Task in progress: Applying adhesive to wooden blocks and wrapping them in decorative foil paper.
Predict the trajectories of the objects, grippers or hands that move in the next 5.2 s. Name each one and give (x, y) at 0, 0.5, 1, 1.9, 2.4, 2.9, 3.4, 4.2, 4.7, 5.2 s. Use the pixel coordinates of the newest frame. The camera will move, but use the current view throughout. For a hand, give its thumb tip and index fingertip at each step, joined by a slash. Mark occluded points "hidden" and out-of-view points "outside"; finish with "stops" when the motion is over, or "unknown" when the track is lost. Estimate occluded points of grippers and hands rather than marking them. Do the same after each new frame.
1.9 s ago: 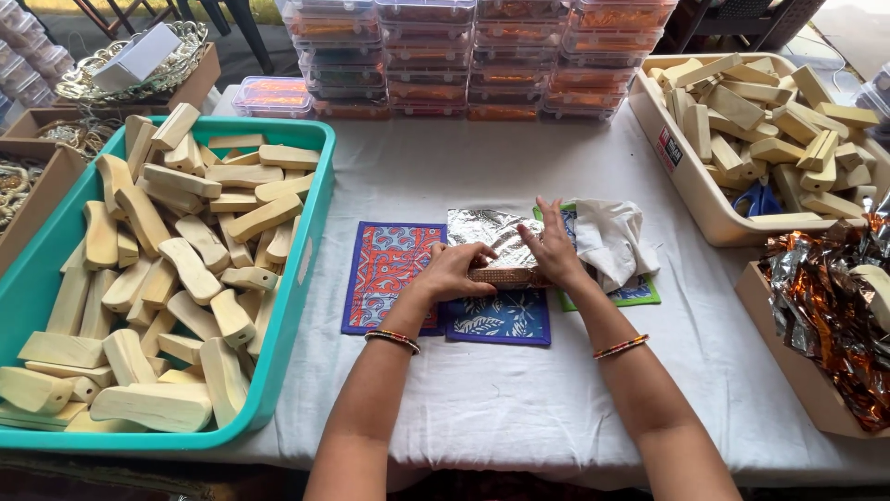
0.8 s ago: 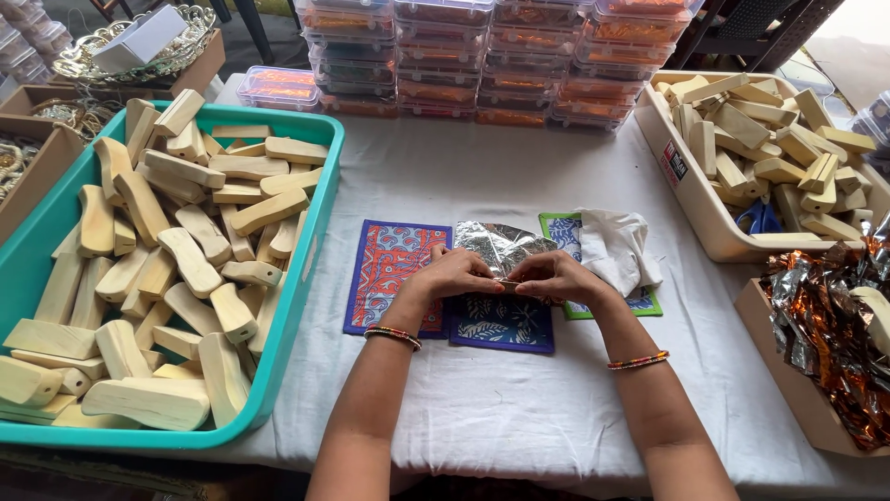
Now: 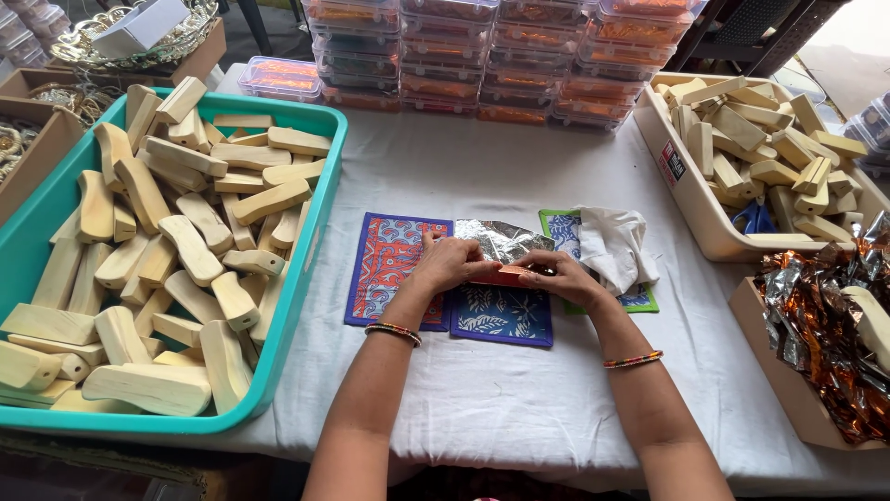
left hand: (499, 265)/(478, 268) (497, 253)/(482, 244) (496, 300)/(494, 263) (500, 289)/(500, 263) (500, 288)/(498, 265) (497, 255)/(486, 247) (494, 255)/(484, 237) (488, 259)/(480, 241) (497, 286)/(498, 242) (491, 263)/(489, 240)
right hand: (519, 278)/(512, 269) (517, 265)/(519, 264) (525, 252)/(540, 245) (513, 260)/(513, 250) (520, 244)/(508, 243) (512, 251)/(508, 239) (511, 256)/(503, 244) (506, 283)/(510, 245) (511, 278)/(512, 258) (508, 267)/(504, 259)

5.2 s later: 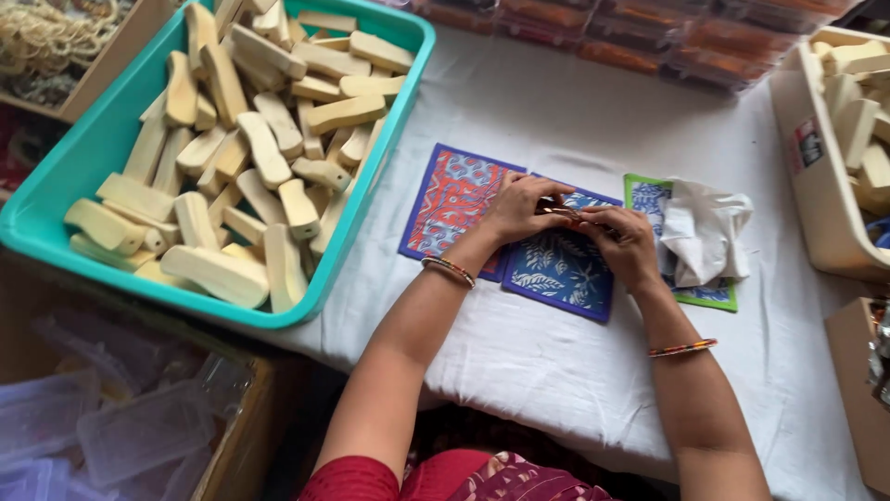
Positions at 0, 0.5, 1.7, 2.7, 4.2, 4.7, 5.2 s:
copper and silver foil wrapper with wooden block: (563, 213) (567, 212) (581, 218) (589, 204) (584, 202) (591, 205) (593, 204)
left hand: (566, 219)/(570, 193) (565, 202)/(562, 200) (568, 219)/(578, 198) (567, 215)/(572, 188) (565, 210)/(571, 185) (568, 203)/(583, 190) (567, 196)/(580, 183)
right hand: (583, 227)/(582, 217) (573, 224)/(581, 206) (597, 214)/(595, 207) (616, 203)/(613, 211) (612, 217)/(618, 206) stops

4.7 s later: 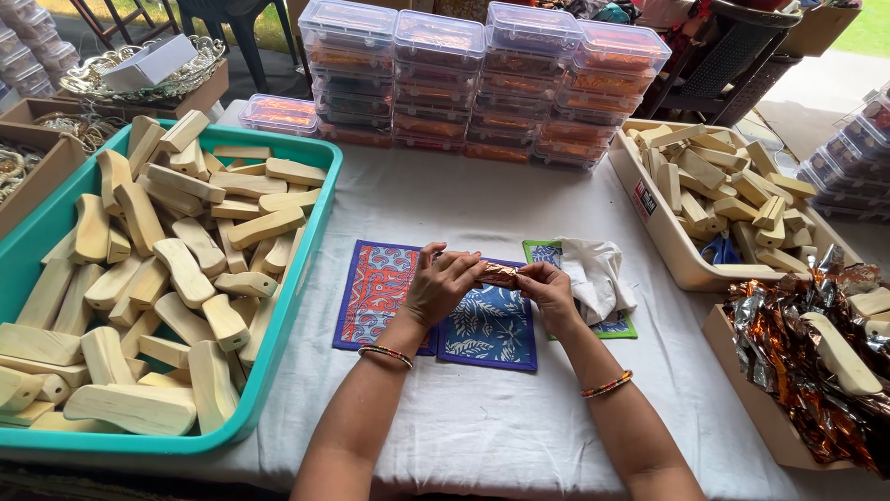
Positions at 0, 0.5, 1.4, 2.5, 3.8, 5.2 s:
left hand: (476, 275)/(484, 262) (473, 270)/(480, 257) (483, 277)/(488, 260) (496, 312)/(516, 290) (503, 304)/(517, 297) (487, 322)/(504, 282)
right hand: (520, 275)/(521, 269) (520, 278)/(521, 270) (501, 297)/(495, 273) (529, 266)/(525, 255) (531, 278)/(525, 267) (485, 338)/(494, 257)

